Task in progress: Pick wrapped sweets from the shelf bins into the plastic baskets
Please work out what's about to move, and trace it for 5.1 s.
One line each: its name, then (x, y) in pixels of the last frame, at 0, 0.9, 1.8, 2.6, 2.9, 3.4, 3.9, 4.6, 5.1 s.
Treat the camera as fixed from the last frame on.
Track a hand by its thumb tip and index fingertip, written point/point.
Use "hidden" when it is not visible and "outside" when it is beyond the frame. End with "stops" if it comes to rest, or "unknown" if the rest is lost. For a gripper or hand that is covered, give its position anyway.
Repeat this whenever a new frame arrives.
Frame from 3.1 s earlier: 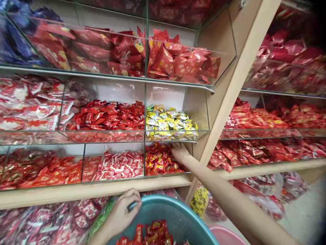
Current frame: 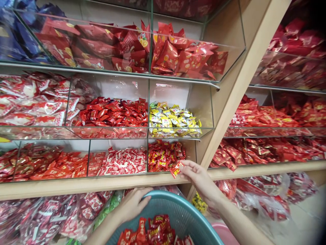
red sweet with yellow print: (176, 169) (156, 223) hidden hidden hidden hidden hidden hidden hidden
red sweet with yellow print: hidden hidden hidden (175, 166) (169, 184) (160, 205) hidden hidden hidden
right hand: (180, 166)/(178, 163) (161, 213)/(158, 216) (180, 151)/(179, 152) (179, 158)/(179, 162) (176, 179)/(175, 182) (166, 215)/(165, 215) (161, 234)/(153, 224) (179, 156)/(178, 155) (176, 152)/(176, 151)

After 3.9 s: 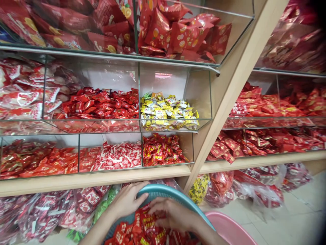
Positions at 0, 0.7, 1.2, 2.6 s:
left hand: (146, 194)/(150, 182) (147, 194)/(150, 182) (146, 194)/(150, 181) (153, 174)/(162, 181)
right hand: (156, 227)/(147, 218) (175, 150)/(174, 148) (172, 145)/(172, 145) (173, 141)/(171, 143)

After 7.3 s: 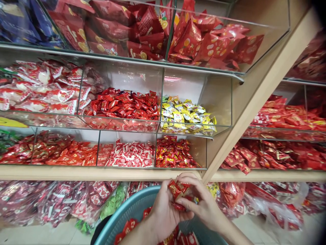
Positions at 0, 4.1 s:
right hand: (180, 199)/(178, 182) (171, 149)/(172, 144)

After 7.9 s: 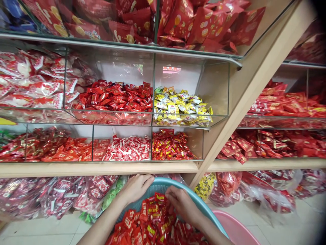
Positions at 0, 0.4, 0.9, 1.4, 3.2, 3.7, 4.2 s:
red sweet with yellow print: hidden hidden hidden (169, 148) (159, 197) stops
right hand: (166, 194)/(166, 199) (168, 191)/(164, 193) (174, 144)/(172, 146) (168, 148)/(170, 145) (173, 197)/(170, 196) (181, 152)/(177, 152) (180, 145)/(180, 149)

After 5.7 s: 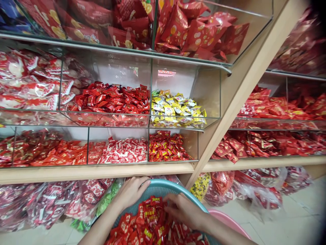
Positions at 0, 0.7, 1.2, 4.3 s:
left hand: (149, 181)/(150, 185) (149, 181)/(149, 187) (149, 181)/(151, 185) (97, 176)/(104, 165)
right hand: (168, 208)/(164, 208) (177, 156)/(175, 157) (177, 146)/(178, 150) (191, 150)/(188, 153)

